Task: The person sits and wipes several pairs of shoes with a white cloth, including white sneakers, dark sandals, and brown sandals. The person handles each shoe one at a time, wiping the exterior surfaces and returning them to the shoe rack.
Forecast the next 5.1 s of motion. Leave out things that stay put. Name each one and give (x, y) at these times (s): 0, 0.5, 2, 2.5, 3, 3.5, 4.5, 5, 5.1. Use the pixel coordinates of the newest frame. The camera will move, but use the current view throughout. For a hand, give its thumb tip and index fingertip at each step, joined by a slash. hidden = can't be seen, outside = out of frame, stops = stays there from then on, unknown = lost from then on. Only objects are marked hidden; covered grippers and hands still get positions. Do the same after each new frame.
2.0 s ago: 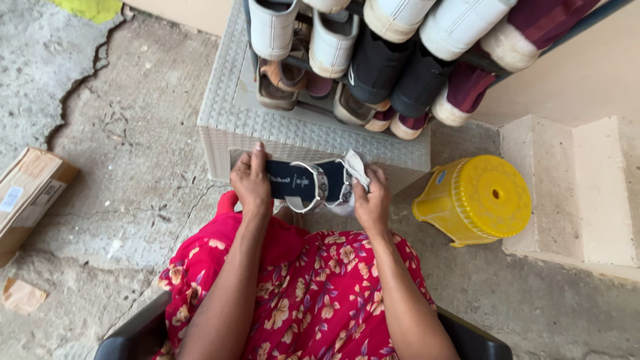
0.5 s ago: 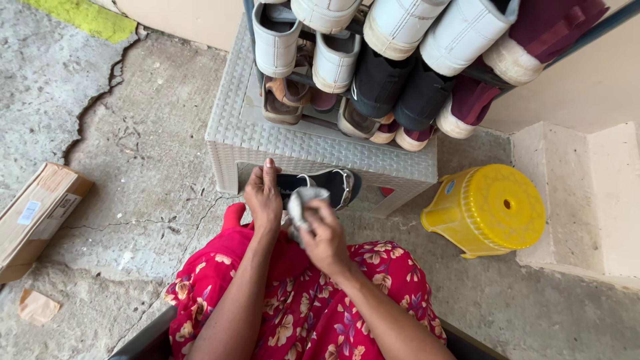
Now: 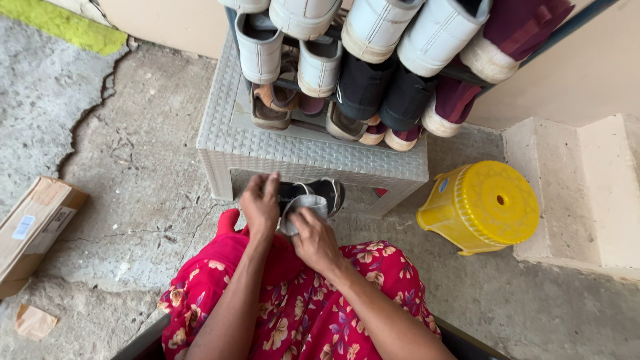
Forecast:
navy sandal with white patterned straps: (308, 195) (298, 198) (311, 195) (315, 195) (345, 192) (351, 174) (476, 175) (481, 143) (476, 141)
white cloth: (302, 211) (308, 210) (318, 219) (324, 257) (337, 238) (328, 253) (398, 266) (409, 239) (410, 235)
left hand: (274, 174)/(273, 180) (301, 191)/(298, 186) (296, 180)/(294, 177) (274, 175)/(276, 173) (325, 211)/(317, 208) (308, 203)/(318, 196) (351, 248)/(348, 239) stops
right hand: (295, 229)/(290, 219) (312, 214)/(312, 199) (331, 208)/(322, 192) (325, 257)/(313, 252) (343, 231)/(340, 216) (320, 239)/(317, 235) (465, 240)/(457, 234) (476, 201)/(465, 191) (471, 198)/(460, 190)

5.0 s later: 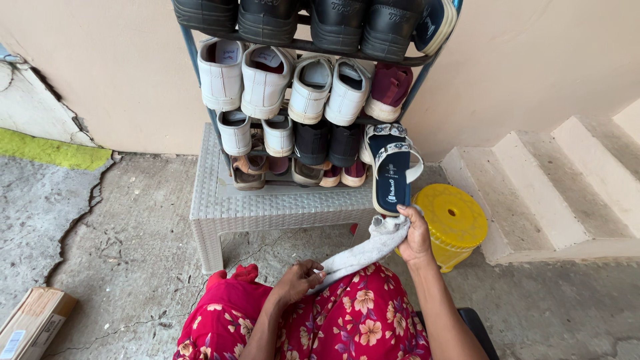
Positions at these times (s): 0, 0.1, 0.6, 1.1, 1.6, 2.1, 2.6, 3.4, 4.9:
navy sandal with white patterned straps: (391, 168) (389, 167) (383, 167) (378, 150) (377, 142) (373, 145) (375, 148) (372, 144) (366, 143)
white cloth: (366, 251) (366, 249) (363, 244) (362, 227) (367, 206) (364, 212) (362, 220) (358, 217) (315, 242)
left hand: (324, 273)/(321, 271) (325, 274)/(321, 271) (323, 274)/(319, 274) (323, 274)/(318, 273) (321, 275)/(319, 274) (321, 278)/(317, 277) (320, 279)/(317, 277) (319, 279)/(315, 277) (314, 267)/(307, 253)
right hand: (401, 208)/(393, 204) (399, 208)/(391, 204) (388, 200)/(385, 200) (382, 175)/(377, 177) (382, 153)/(378, 158) (376, 162)/(396, 132) (380, 164)/(386, 137) (379, 163)/(384, 127) (319, 217)/(322, 206)

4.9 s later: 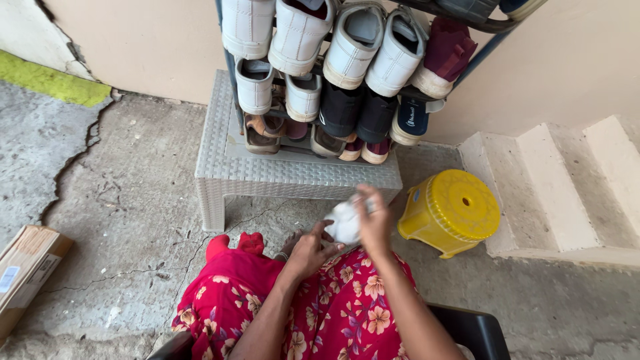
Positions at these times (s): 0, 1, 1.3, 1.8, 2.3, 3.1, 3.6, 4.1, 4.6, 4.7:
white cloth: (345, 221) (328, 202) (327, 207) (326, 204) (325, 209) (326, 209) (325, 213) (325, 213) (330, 200) (333, 195)
brown strapped sandal: (263, 130) (263, 130) (263, 130) (278, 131) (283, 133) (283, 149) (241, 173) (225, 177) (255, 187) (272, 191)
left hand: (340, 247)/(331, 229) (300, 208)/(294, 201) (272, 163)/(262, 168) (267, 141)/(266, 147) (273, 152)/(272, 155) (273, 176)/(276, 171) (243, 226)/(229, 226) (211, 204)/(190, 204) (217, 207)/(209, 208) (226, 202)/(223, 205)
right hand: (355, 195)/(359, 184) (331, 195)/(333, 188) (327, 197)/(329, 189) (323, 200)/(324, 191) (324, 199)/(324, 190) (325, 198)/(325, 190) (324, 199)/(325, 192) (325, 201)/(325, 193) (333, 190)/(335, 182) (336, 189)/(341, 181)

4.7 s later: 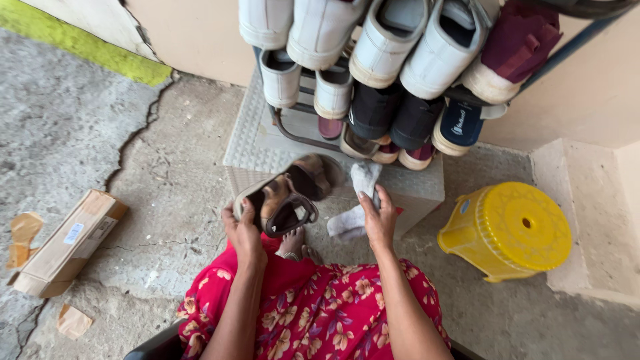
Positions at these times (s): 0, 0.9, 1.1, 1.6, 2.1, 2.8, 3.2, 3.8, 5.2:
white cloth: (358, 200) (348, 217) (359, 210) (347, 197) (348, 194) (309, 188) (327, 183) (337, 188) (316, 215)
brown strapped sandal: (287, 194) (312, 191) (305, 187) (301, 188) (300, 185) (312, 181) (308, 183) (307, 186) (342, 185)
left hand: (243, 199)/(241, 201) (272, 171)/(266, 180) (271, 167)/(264, 177) (261, 168)/(258, 176) (261, 167)/(260, 175) (284, 164)/(271, 167) (284, 163)/(274, 168) (280, 162)/(271, 170) (311, 177)/(301, 174)
right hand: (362, 194)/(369, 184) (347, 220)/(340, 210) (370, 202)/(365, 191) (360, 219)/(349, 207) (357, 210)/(347, 187) (323, 204)/(304, 193) (327, 197)/(320, 176) (337, 200)/(333, 181) (312, 227)/(330, 192)

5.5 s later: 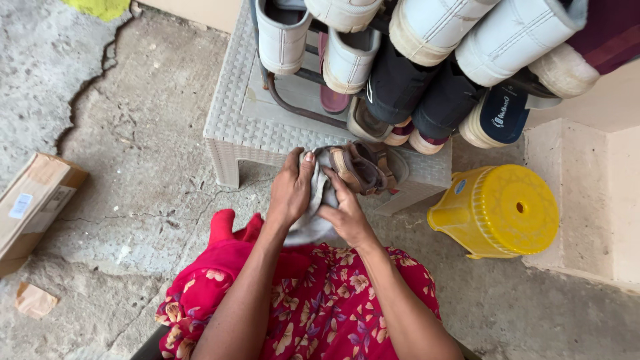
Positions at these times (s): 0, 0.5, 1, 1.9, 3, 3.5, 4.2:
white cloth: (315, 202) (319, 198) (299, 203) (343, 198) (314, 197) (349, 173) (326, 168)
brown strapped sandal: (357, 168) (358, 165) (345, 162) (331, 161) (339, 162) (333, 166) (341, 162)
left hand: (309, 155)/(299, 148) (306, 152)/(302, 149) (285, 146)/(289, 146) (282, 149)/(271, 143) (318, 168)/(278, 144) (311, 159)/(281, 143) (314, 164)/(278, 142)
right hand: (316, 211)/(322, 168) (317, 207)/(321, 168) (308, 217)/(302, 207) (364, 189)/(355, 173) (311, 203)/(315, 192) (362, 181)/(365, 157) (334, 198)/(326, 162)

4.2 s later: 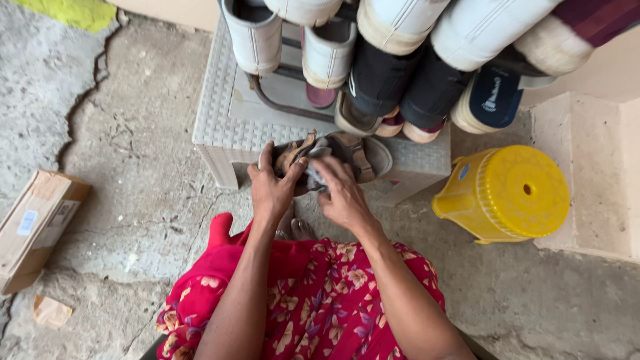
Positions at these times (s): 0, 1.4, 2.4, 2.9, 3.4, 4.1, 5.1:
white cloth: (318, 165) (340, 166) (358, 212) (358, 165) (356, 158) (361, 163) (329, 191)
left hand: (304, 162)/(266, 142) (311, 161)/(273, 136) (306, 158)/(271, 137) (307, 157)/(272, 137) (299, 153)/(264, 131) (307, 163)/(267, 131) (311, 162)/(287, 138)
right hand: (328, 195)/(318, 159) (346, 183)/(341, 158) (378, 200)/(372, 194) (360, 181)/(365, 159) (363, 182)/(356, 148) (358, 160)/(367, 147) (339, 186)/(350, 156)

